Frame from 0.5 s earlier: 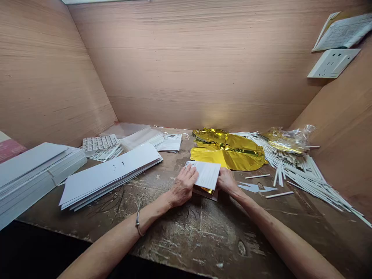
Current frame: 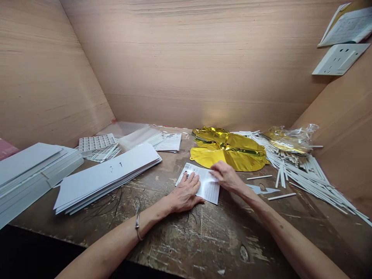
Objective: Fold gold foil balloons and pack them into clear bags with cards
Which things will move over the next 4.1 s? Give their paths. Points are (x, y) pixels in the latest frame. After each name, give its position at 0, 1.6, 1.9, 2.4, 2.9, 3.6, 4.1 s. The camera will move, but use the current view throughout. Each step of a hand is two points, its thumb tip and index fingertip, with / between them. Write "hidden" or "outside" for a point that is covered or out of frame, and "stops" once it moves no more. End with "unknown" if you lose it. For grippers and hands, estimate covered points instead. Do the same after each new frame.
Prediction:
white printed folding card: (201, 184) hidden hidden (207, 156) (221, 149) (205, 195) (197, 174)
clear plastic bag: hidden (143, 133) (175, 145) (183, 162) (183, 159) (183, 165) (192, 137)
left hand: (205, 203)/(202, 186) (143, 131)/(146, 133) (184, 164)/(190, 159) (192, 171)/(192, 166) (186, 170)/(186, 174) (179, 167)/(181, 173) (193, 162)/(193, 160)

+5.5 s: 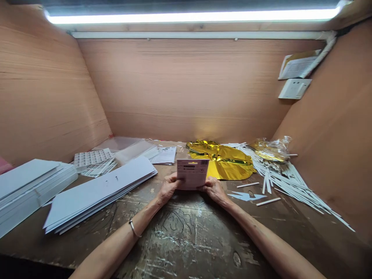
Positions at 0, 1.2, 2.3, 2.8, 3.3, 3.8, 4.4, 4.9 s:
white printed folding card: (192, 174) (181, 174) (181, 176) (182, 178) stops
clear plastic bag: (192, 175) (183, 177) (182, 178) (184, 181) stops
white straw: (268, 201) (289, 226) stops
left hand: (184, 182)/(186, 178) (182, 186)/(180, 185) (186, 191)/(186, 192) (191, 181)/(188, 175) (191, 184)/(189, 175) (191, 184)/(190, 174) (186, 205)/(187, 201) (181, 215)/(186, 199)
right hand: (199, 185)/(198, 186) (275, 181)/(275, 179) (194, 164)/(194, 168) (200, 195)/(198, 194) (201, 196)/(200, 196) (216, 193)/(213, 197) (204, 183)/(204, 188) (201, 194)/(200, 196)

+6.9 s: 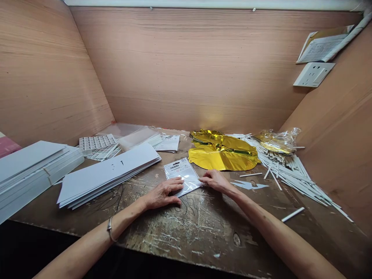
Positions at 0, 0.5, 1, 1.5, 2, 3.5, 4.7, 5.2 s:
white printed folding card: (183, 176) (180, 172) (185, 170) (178, 151) (171, 140) (167, 139) stops
clear plastic bag: (183, 176) (180, 172) (185, 170) (178, 151) (171, 140) (167, 139) stops
gold foil balloon: hidden hidden hidden (213, 159) (213, 159) (235, 139) (214, 107) (197, 163)
left hand: (181, 203)/(186, 189) (180, 182)/(183, 175) (183, 182)/(187, 173) (176, 155)/(177, 154) (167, 145)/(170, 146) (232, 131)/(232, 130) (188, 131)/(189, 132) (168, 146)/(169, 146)
right hand: (200, 178)/(205, 182) (194, 180)/(200, 180) (194, 167)/(193, 166) (149, 254)/(144, 256) (212, 165)/(208, 162) (237, 119)/(237, 121) (225, 64)/(223, 63) (216, 192)/(212, 191)

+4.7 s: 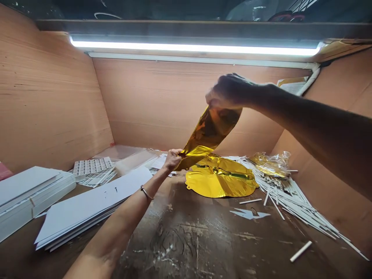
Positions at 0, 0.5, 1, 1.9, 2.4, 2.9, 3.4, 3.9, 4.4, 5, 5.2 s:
gold foil balloon: (208, 136) (195, 189) (197, 190) (204, 206) (206, 207) (198, 199) (195, 204) (199, 206) (200, 204) (203, 202) (203, 201)
left hand: (185, 156)/(186, 156) (165, 170)/(166, 170) (174, 168)/(177, 171) (201, 213)/(200, 209) (204, 219)/(204, 210) (199, 216)/(205, 201) (208, 224)/(211, 214) (199, 239)/(204, 217) (193, 207)/(194, 202) (197, 207)/(196, 208) (194, 205)/(194, 206)
right hand: (215, 105)/(214, 104) (216, 223)/(211, 222) (225, 227)/(221, 227) (193, 194)/(193, 197) (192, 198)/(191, 197) (205, 195)/(203, 195) (210, 218)/(208, 220) (211, 221)/(207, 222) (212, 208)/(211, 207) (210, 204)/(210, 206) (206, 211)/(205, 198)

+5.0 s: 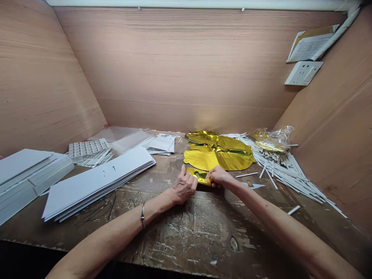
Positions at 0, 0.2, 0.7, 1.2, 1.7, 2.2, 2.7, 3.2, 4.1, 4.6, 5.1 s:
gold foil balloon: (201, 177) (200, 176) (186, 194) (185, 194) (199, 172) (200, 184) (196, 185) (197, 194) hidden hidden hidden
white printed folding card: hidden (100, 177) (100, 177) (98, 174) (121, 163) (175, 177) (173, 179) (198, 179) (192, 188) (184, 181) (187, 169)
clear plastic bag: hidden hidden hidden hidden hidden hidden hidden hidden hidden (128, 141) (135, 140)
left hand: (194, 182)/(193, 183) (191, 180)/(191, 181) (178, 179)/(177, 180) (136, 178)/(133, 171) (152, 173)/(153, 170) (173, 178)/(175, 167) (145, 161)/(156, 153) (194, 185)/(193, 171) (184, 175)/(182, 171) (152, 137)/(151, 139) (137, 139)/(137, 143)
right hand: (207, 179)/(207, 181) (203, 185)/(202, 174) (192, 182)/(197, 185) (190, 184)/(196, 187) (206, 169)/(209, 172) (206, 183)/(210, 185) (205, 182)/(207, 184) (199, 181)/(200, 183) (200, 180)/(200, 174) (196, 179)/(195, 185) unknown

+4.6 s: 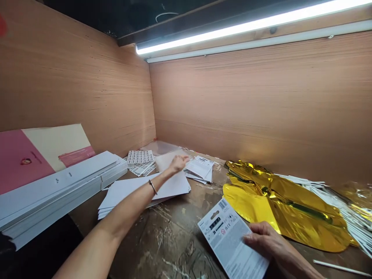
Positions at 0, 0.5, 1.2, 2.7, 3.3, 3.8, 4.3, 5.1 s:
white printed folding card: (234, 243) (240, 227) (248, 207) (250, 268) (262, 263) (247, 239) (247, 235) (238, 219)
clear plastic bag: (171, 160) (176, 159) (218, 202) (212, 197) (240, 187) (236, 221) (236, 223) (227, 215)
left hand: (193, 162)/(192, 163) (178, 158)/(176, 162) (234, 230)/(240, 215) (212, 210)/(214, 215) (237, 224)/(240, 216) (228, 242)/(231, 235) (226, 228)/(226, 225) (225, 234)/(221, 218)

